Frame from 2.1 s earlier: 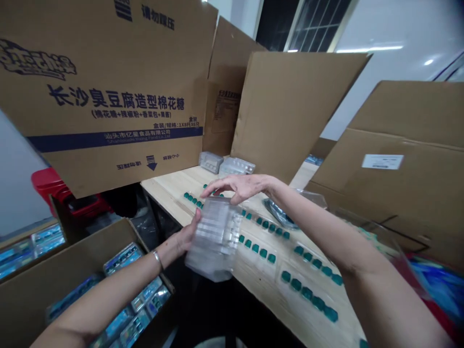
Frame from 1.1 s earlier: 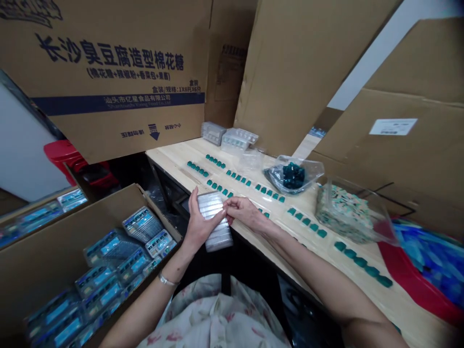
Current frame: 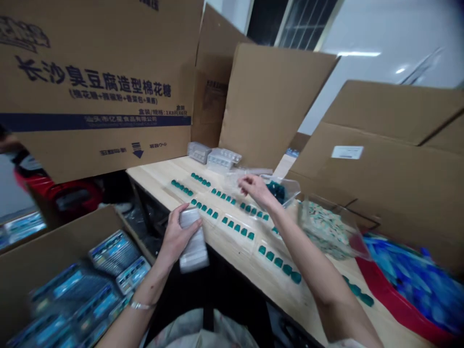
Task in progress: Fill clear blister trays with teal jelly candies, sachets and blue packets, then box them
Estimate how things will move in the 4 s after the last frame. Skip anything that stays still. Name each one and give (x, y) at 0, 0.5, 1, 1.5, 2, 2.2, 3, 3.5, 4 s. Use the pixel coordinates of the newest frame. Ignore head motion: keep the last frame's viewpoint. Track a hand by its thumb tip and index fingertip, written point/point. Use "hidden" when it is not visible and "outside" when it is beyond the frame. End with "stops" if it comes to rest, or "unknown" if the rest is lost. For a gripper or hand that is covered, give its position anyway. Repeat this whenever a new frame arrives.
clear blister tray: hidden hidden hidden (237, 177) (243, 169) (243, 169) hidden hidden hidden
clear blister tray: hidden hidden hidden hidden hidden hidden (229, 190) (238, 178) (238, 178)
left hand: (199, 220)/(189, 206) (199, 219)/(189, 205) (201, 221)/(191, 206) (195, 213)/(184, 203) (198, 211)/(188, 200) stops
right hand: (238, 186)/(239, 187) (201, 228)/(204, 235) (202, 231)/(205, 237) (249, 176)/(249, 181) (199, 221)/(203, 224) (201, 219)/(205, 227) (244, 184)/(243, 187) (202, 221)/(205, 226) (202, 226)/(204, 228)

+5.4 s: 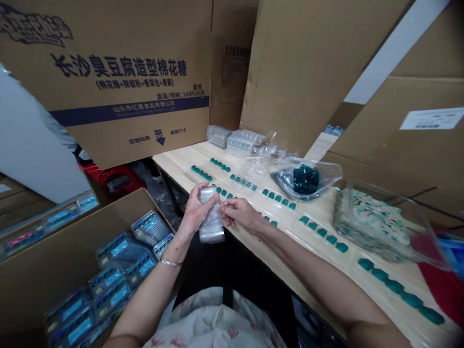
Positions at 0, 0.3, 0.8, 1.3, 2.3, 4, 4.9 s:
stack of clear blister trays: (211, 216) (208, 216) (208, 218) (210, 216) (213, 126) (203, 140) (213, 142)
clear blister tray: hidden (234, 208) (280, 150) (271, 158) hidden hidden hidden
clear blister tray: hidden hidden hidden hidden (280, 154) (286, 147) (285, 187)
left hand: (218, 195)/(209, 184) (215, 194)/(207, 185) (217, 193)/(208, 185) (218, 193)/(210, 185) (227, 130)/(234, 117) (228, 140)/(224, 139) (265, 191)/(262, 177)
right hand: (220, 210)/(221, 213) (242, 195)/(242, 198) (285, 147)/(290, 151) (216, 208)/(220, 213) (306, 148)/(304, 154) (309, 145)/(307, 149) (308, 196)/(314, 189)

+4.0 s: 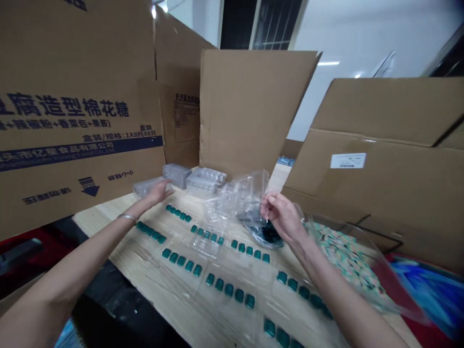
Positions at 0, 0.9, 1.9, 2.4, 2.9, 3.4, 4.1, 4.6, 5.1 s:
stack of clear blister trays: (151, 189) (136, 222) hidden hidden hidden hidden hidden hidden hidden
clear blister tray: (245, 198) (252, 267) outside outside outside outside (353, 346) (348, 346) (346, 347)
left hand: (183, 187)/(180, 184) (224, 293)/(222, 251) (350, 327)/(346, 333) (323, 301)/(326, 308) (320, 297)/(327, 309) (320, 297)/(325, 309) (317, 293)/(319, 303) (311, 292)/(314, 303) (309, 293)/(310, 301)
right hand: (268, 197)/(266, 200) (282, 281)/(285, 256) (364, 280)/(357, 277) (362, 283)/(358, 277) (365, 284)/(368, 286) (358, 266)/(357, 268) (358, 266)/(357, 265) (347, 264)/(349, 265) (347, 262)/(352, 265)

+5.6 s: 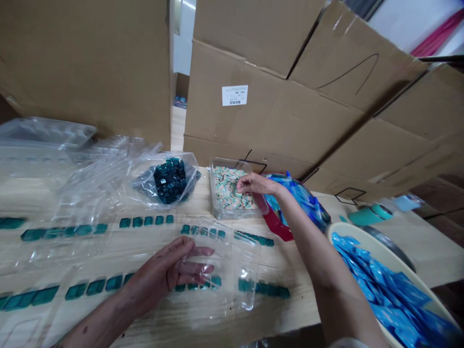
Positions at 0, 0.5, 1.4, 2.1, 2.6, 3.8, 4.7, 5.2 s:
clear blister tray: (218, 271) (217, 270) (216, 269) (217, 267) (217, 266) (215, 264) (213, 262) (206, 251)
left hand: (194, 242)/(196, 247) (195, 242)/(196, 247) (192, 241)/(197, 246) (191, 241)/(198, 246) (193, 240)/(197, 246) (191, 240)/(196, 244) (192, 240)/(197, 244) (187, 235)/(192, 239)

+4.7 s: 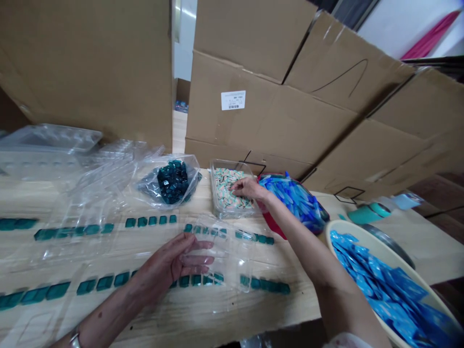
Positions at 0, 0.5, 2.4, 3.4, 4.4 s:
clear blister tray: (216, 257) (209, 247) (218, 266) (260, 301) outside
small white and green sachet: (236, 187) (238, 185) (199, 258) (228, 299) outside
slim blue tube packet: hidden hidden hidden (258, 266) (304, 312)
left hand: (196, 237)/(200, 240) (191, 232)/(196, 236) (201, 249)/(202, 245) (229, 290)/(237, 287) (281, 334)/(283, 333)
right hand: (233, 193)/(232, 191) (231, 191)/(233, 186) (271, 191)/(274, 188) (378, 288)/(359, 268) outside

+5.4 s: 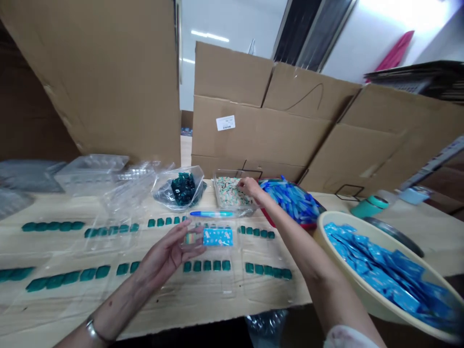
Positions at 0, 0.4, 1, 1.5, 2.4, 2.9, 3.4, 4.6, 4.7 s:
clear blister tray: (210, 231) (179, 245) outside outside outside outside outside outside outside
small white and green sachet: (192, 239) (155, 260) outside hidden hidden outside outside outside hidden
slim blue tube packet: (211, 214) (180, 223) outside outside hidden outside outside outside outside
flat light blue packet: (218, 237) (188, 251) outside outside outside outside outside outside outside
clear insert with a row of teal jelly candies: (12, 275) (12, 275) (12, 275) (12, 275) outside outside outside outside outside
left hand: (189, 231)/(193, 221) (151, 251)/(157, 236) outside unknown
right hand: (241, 187)/(239, 189) (230, 208)/(230, 210) (139, 313)/(129, 306) outside outside outside outside (133, 191)/(129, 188) (142, 187)/(141, 187)

